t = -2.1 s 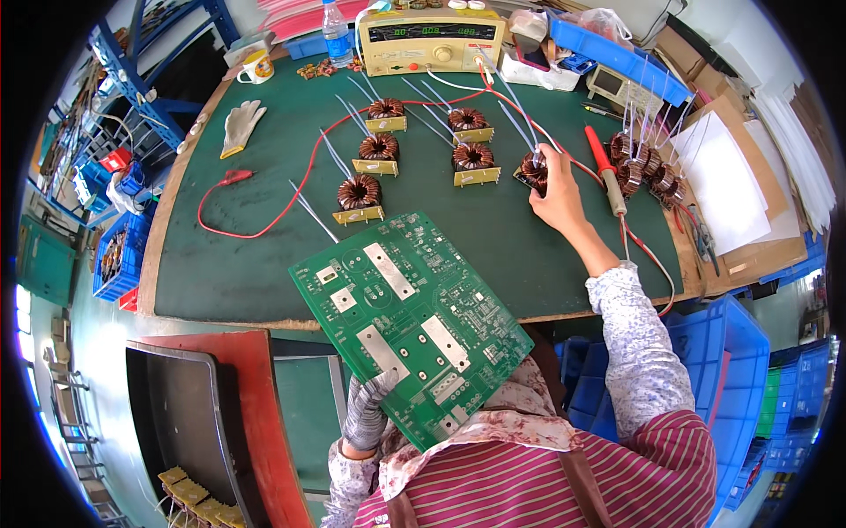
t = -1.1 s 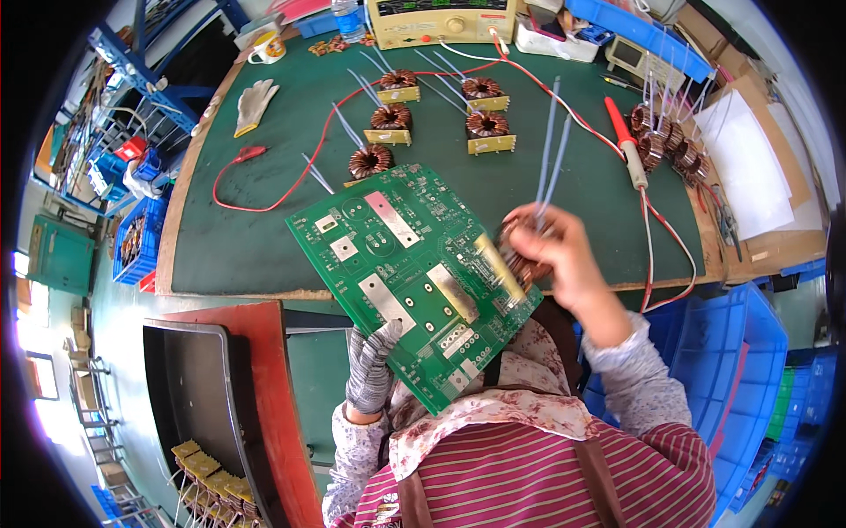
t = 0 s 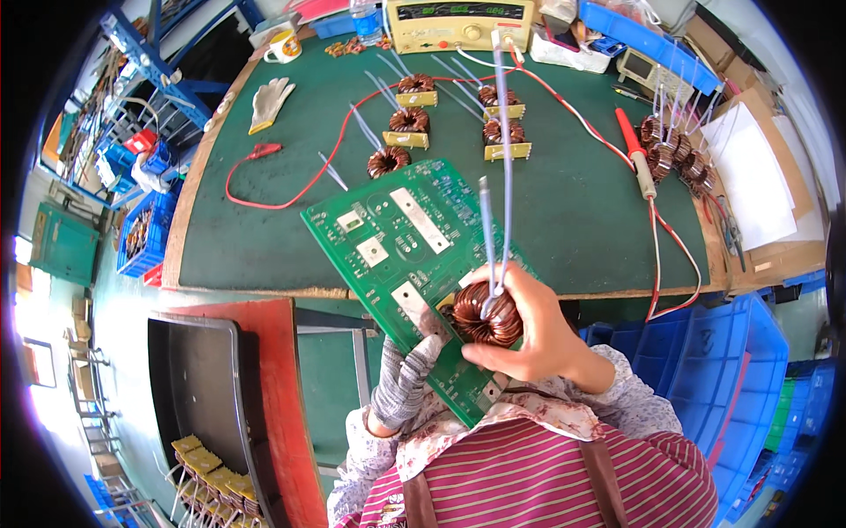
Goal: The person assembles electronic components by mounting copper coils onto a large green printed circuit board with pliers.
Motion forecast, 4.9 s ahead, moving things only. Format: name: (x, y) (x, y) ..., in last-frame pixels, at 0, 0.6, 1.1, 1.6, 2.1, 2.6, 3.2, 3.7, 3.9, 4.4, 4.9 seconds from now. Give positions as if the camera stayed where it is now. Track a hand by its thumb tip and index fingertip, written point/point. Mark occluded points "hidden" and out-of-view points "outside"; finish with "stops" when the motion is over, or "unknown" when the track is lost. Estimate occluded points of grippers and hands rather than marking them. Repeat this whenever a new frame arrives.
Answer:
large green circuit board: (416, 280) (453, 287) (456, 288) (452, 287) (435, 297) (442, 276) (440, 272) (449, 273) (449, 269) (454, 277) (450, 277)
copper coil with blue leads: (485, 315) (688, 183) (670, 171) (681, 174) stops
copper coil with blue leads: (504, 135) (504, 135) (504, 135) (504, 135) (510, 180) (533, 286) (509, 316) (505, 312) (498, 313) (711, 211) (698, 201)
left hand: (435, 344)/(426, 302) (410, 328)/(401, 294) (411, 325)/(414, 298) (415, 331)/(417, 303) (401, 339)/(400, 307) (430, 323)/(427, 296) (447, 333)/(444, 300) (431, 329)/(432, 297) (419, 331)/(416, 305) (407, 318)/(403, 292) (405, 319)/(403, 291)
right hand: (473, 346)/(482, 285) (656, 191)/(690, 163) (653, 187)/(676, 155) (510, 138)/(524, 121) (500, 196)/(506, 179) (526, 284)/(521, 269) (487, 320)/(515, 276) (488, 354)/(494, 278) (480, 363)/(484, 278) (680, 212)/(710, 196) (688, 205)/(714, 191)

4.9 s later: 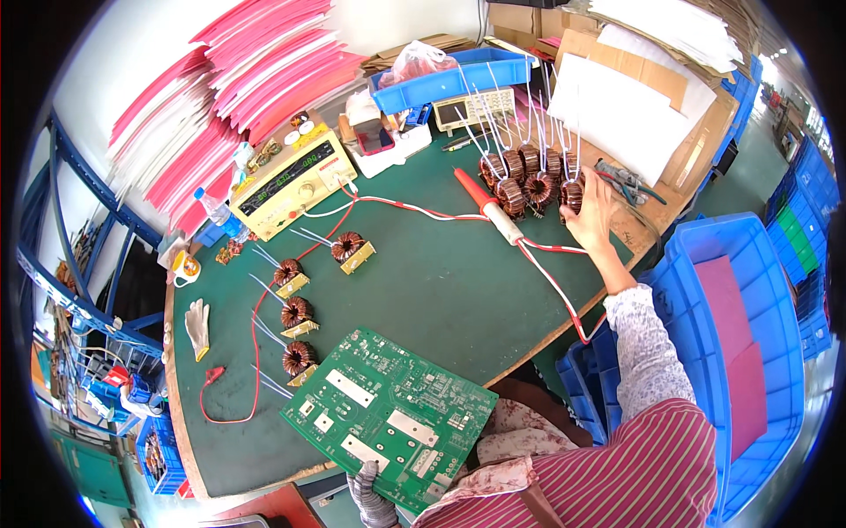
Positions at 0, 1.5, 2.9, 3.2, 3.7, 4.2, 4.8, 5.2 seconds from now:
copper coil with blue leads: (572, 197) (553, 188) stops
copper coil with blue leads: (349, 248) (349, 248) (349, 248) (354, 246) (406, 285) (451, 331) (429, 422) (409, 439)
left hand: (368, 465)/(362, 442) (372, 466)/(364, 441) (376, 459)/(370, 441) (377, 465)/(374, 447) (380, 465)/(374, 443) (380, 456)/(373, 434) (384, 455)/(378, 434) (391, 455)/(382, 429)
right hand: (571, 202)/(585, 171) (528, 185)/(542, 178) (440, 232)/(441, 220) (348, 241)/(358, 222) (409, 299)/(404, 272) (453, 334)/(456, 309) (433, 418)/(433, 395) (415, 432)/(415, 403)

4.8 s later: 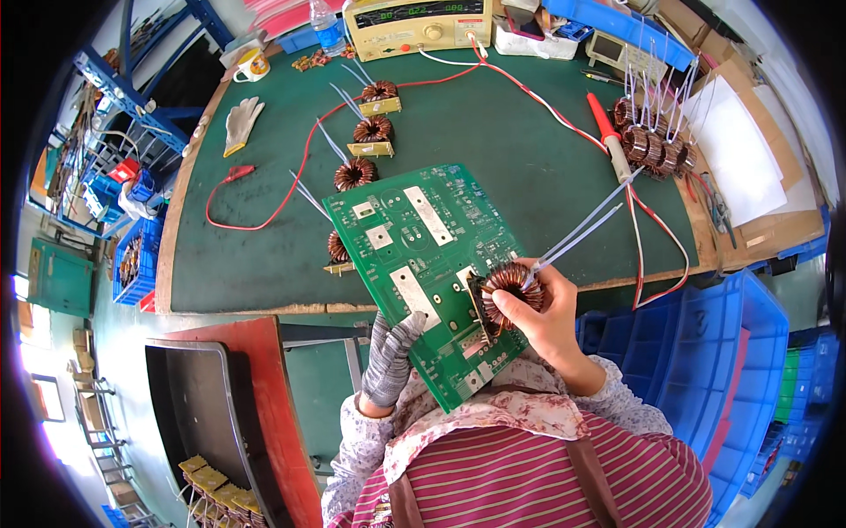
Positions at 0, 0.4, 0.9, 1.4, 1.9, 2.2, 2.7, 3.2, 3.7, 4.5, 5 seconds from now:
large green circuit board: (431, 280) (429, 277) (446, 272) (455, 274) (453, 279) (427, 279) (287, 367) (299, 360) (376, 292) (410, 240) (406, 244)
copper coil with blue leads: (509, 293) (486, 301) (491, 296) (700, 190) (687, 175) stops
copper coil with blue leads: (340, 248) (340, 248) (340, 248) (340, 248) (340, 248) (346, 244) (356, 239) (430, 280) (597, 259) (517, 277) (490, 282)
red alligator clip lead: (286, 199) (286, 199) (286, 199) (286, 199) (286, 199) (286, 199) (286, 199) (314, 245) (284, 242) stops
left hand: (416, 316)/(416, 290) (427, 319)/(425, 286) (409, 320)/(407, 288) (408, 311)/(411, 283) (408, 318)/(408, 298) (387, 328)/(390, 303) (269, 416)/(264, 389) (269, 410)/(267, 375) (342, 348)/(336, 316) (423, 305)/(423, 282) (437, 312)/(434, 277)
right hand: (500, 294)/(507, 270) (474, 301)/(495, 267) (473, 350)/(475, 263) (672, 198)/(700, 174) (664, 191)/(689, 163) (566, 194)/(567, 171) (345, 253)/(365, 222) (415, 298)/(430, 279) (582, 260)/(578, 243) (500, 278)/(512, 244) (471, 292)/(492, 257)

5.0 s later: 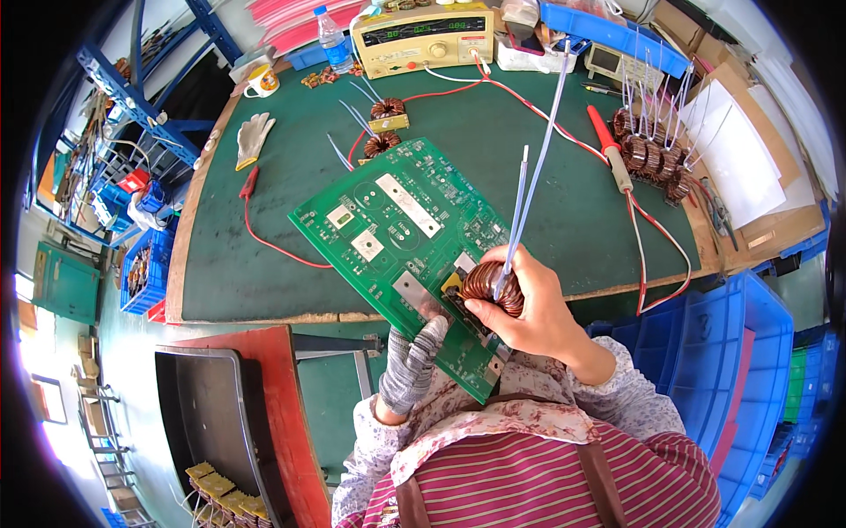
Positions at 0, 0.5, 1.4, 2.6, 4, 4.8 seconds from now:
large green circuit board: (412, 257) (410, 261) (429, 289) (401, 313) (338, 352) (406, 319)
copper coil with blue leads: (492, 292) (493, 291) (694, 207) (676, 183) stops
copper coil with blue leads: (369, 189) (369, 189) (369, 189) (369, 189) (419, 238) (490, 267)
left hand: (442, 321)/(439, 288) (443, 327)/(436, 290) (394, 330)/(386, 301) (362, 364)/(354, 333) (313, 402)/(308, 365) (369, 361)/(367, 325)
right hand: (474, 301)/(493, 268) (474, 307)/(485, 268) (685, 192)/(700, 191) (478, 226)/(461, 210) (420, 255)/(415, 228) (477, 254)/(472, 257)

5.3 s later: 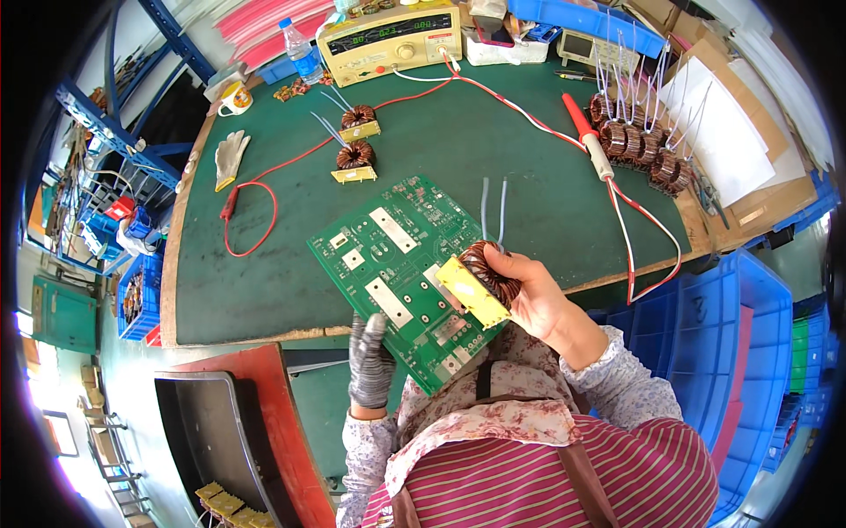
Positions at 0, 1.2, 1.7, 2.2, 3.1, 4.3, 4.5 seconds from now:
large green circuit board: (410, 280) (400, 265) (400, 265) (400, 265) (408, 273) (432, 274) (433, 274)
copper coil with blue leads: (486, 277) (461, 289) (462, 296) (497, 270) (489, 275) (657, 201) (707, 209)
left hand: (376, 320)/(373, 295) (467, 329)/(465, 274) (466, 331)/(469, 281) (349, 361)/(360, 349) (436, 342)/(436, 314) (394, 338)/(400, 320) (395, 325)/(401, 306)
right hand: (489, 248)/(462, 260) (491, 274)/(488, 245) (482, 286)/(489, 252) (494, 259)/(503, 242) (505, 251)/(499, 236) (605, 228)/(644, 181) (679, 210)/(710, 195)

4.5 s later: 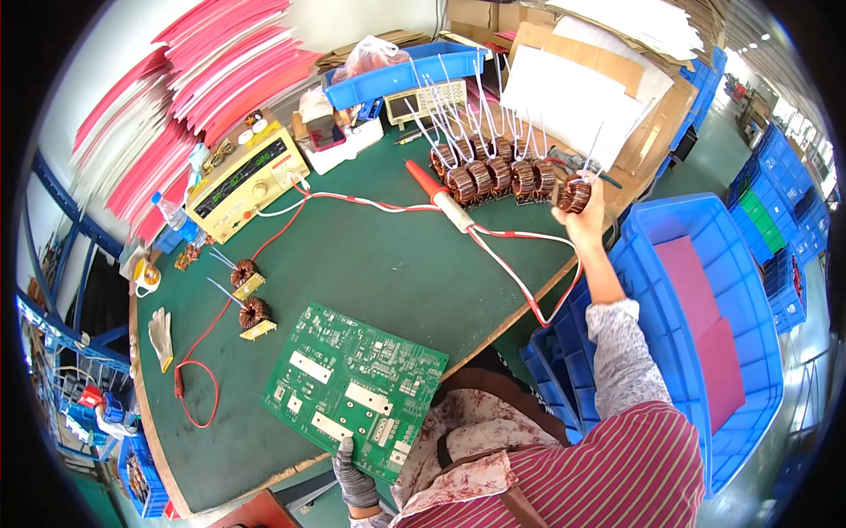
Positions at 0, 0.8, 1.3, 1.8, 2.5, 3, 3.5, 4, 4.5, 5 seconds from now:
large green circuit board: (354, 389) (353, 387) (324, 448) (314, 451) (294, 435) (294, 434) (293, 434) (283, 429) (293, 407) (333, 418)
copper coil with blue leads: (572, 195) (535, 181) (560, 188) stops
copper coil with blue leads: (254, 314) (254, 314) (262, 309) (263, 355) (368, 405) (350, 440) (359, 441) (376, 439) (397, 441) (518, 200)
left hand: (346, 442)/(347, 423) (358, 434)/(360, 418) (338, 494)/(338, 480) (329, 484)/(324, 466) (355, 468)/(343, 445) (360, 465)/(348, 444) (372, 470)/(341, 434) (381, 471)/(359, 442) (381, 478)/(370, 462) (331, 470)/(322, 447)
right hand: (552, 210)/(574, 177) (522, 194)/(530, 164) (263, 314)/(270, 293) (270, 360)/(267, 343) (368, 398)/(364, 373) (355, 441)/(340, 410) (365, 447)/(342, 424) (401, 463)/(361, 420) (418, 466)/(380, 432) (511, 225)/(508, 188)

